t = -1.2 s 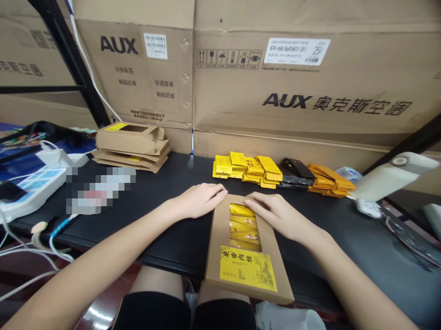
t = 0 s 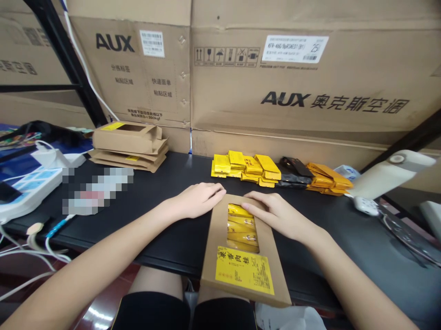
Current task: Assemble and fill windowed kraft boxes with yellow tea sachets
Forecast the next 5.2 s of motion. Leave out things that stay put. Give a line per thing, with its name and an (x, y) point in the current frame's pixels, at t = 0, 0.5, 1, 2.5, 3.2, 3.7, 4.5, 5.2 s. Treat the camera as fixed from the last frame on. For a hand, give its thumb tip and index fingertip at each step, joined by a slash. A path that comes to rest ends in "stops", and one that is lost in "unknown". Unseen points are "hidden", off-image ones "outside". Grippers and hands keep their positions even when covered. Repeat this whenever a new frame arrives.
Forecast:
kraft window box filled with yellow sachets: (244, 247) (244, 246) (244, 247) (244, 247) (243, 248) (241, 251) (240, 247) (235, 207)
left hand: (225, 191)/(224, 196) (226, 192)/(224, 197) (225, 191)/(225, 196) (225, 191)/(224, 197) (226, 191)/(225, 197) (226, 192)/(225, 196) (228, 192)/(218, 205) (229, 188)/(231, 176)
right hand: (243, 204)/(240, 205) (243, 204)/(240, 206) (243, 204)/(240, 205) (245, 204)/(240, 207) (245, 205)/(241, 207) (245, 207)/(242, 211) (244, 204)/(244, 210) (256, 184)/(257, 189)

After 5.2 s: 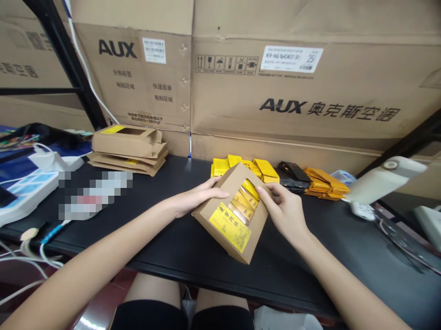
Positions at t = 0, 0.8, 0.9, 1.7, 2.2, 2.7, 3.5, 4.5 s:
kraft window box filled with yellow sachets: (234, 212) (194, 150) (193, 152) (196, 161) (194, 162) stops
empty kraft window box with yellow label: (127, 140) (127, 140) (127, 140) (127, 140) (127, 140) (129, 139) (123, 138) (264, 184)
left hand: (229, 193)/(231, 181) (177, 149)/(185, 148) (178, 150)/(186, 149) (192, 161)/(183, 151) (181, 166)/(179, 146) (150, 148)/(135, 139) (135, 145)/(135, 139) (230, 223)/(238, 224)
right hand: (256, 189)/(256, 193) (254, 190)/(252, 189) (254, 189)/(253, 190) (248, 195)/(245, 195) (247, 195)/(245, 196) (244, 196)/(244, 197) (245, 195)/(244, 197) (293, 168)/(261, 175)

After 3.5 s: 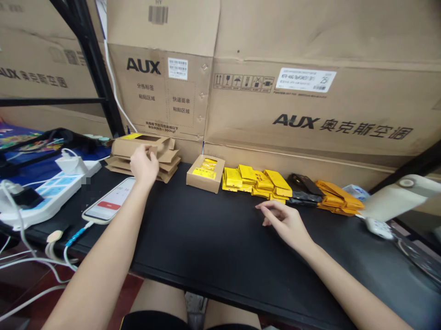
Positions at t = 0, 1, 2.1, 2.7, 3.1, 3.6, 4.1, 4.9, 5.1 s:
empty kraft window box with yellow label: (142, 147) (284, 199) (259, 238) (265, 248) (264, 251) (263, 254) (265, 264) (242, 258) (236, 255)
left hand: (153, 154)/(153, 147) (253, 237)/(263, 239) (244, 206)/(234, 183) (251, 216)/(249, 190) (249, 209)/(253, 193) (247, 208)/(252, 201) (251, 210)/(251, 212) (242, 195)/(243, 201) (239, 194)/(237, 200)
right hand: (260, 208)/(258, 209) (310, 183)/(275, 188) (266, 200)/(258, 193) (269, 202)/(262, 193) (267, 200)/(259, 200) (266, 201)/(258, 200) (261, 206)/(254, 205) (262, 210)/(257, 206) (259, 211)/(254, 209)

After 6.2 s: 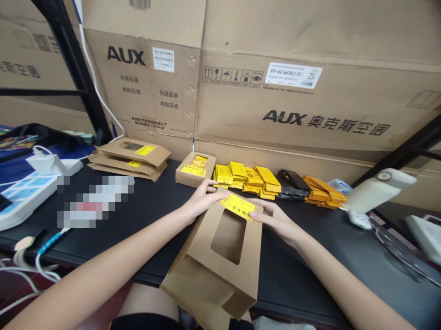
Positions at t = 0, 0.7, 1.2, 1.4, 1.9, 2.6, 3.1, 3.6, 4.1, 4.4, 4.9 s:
left hand: (230, 193)/(220, 185) (232, 190)/(225, 192) (232, 190)/(222, 190) (232, 189)/(222, 190) (232, 189)/(222, 189) (231, 190)/(224, 191) (230, 190)/(224, 192) (230, 192)/(226, 194) (231, 194)/(227, 197) stops

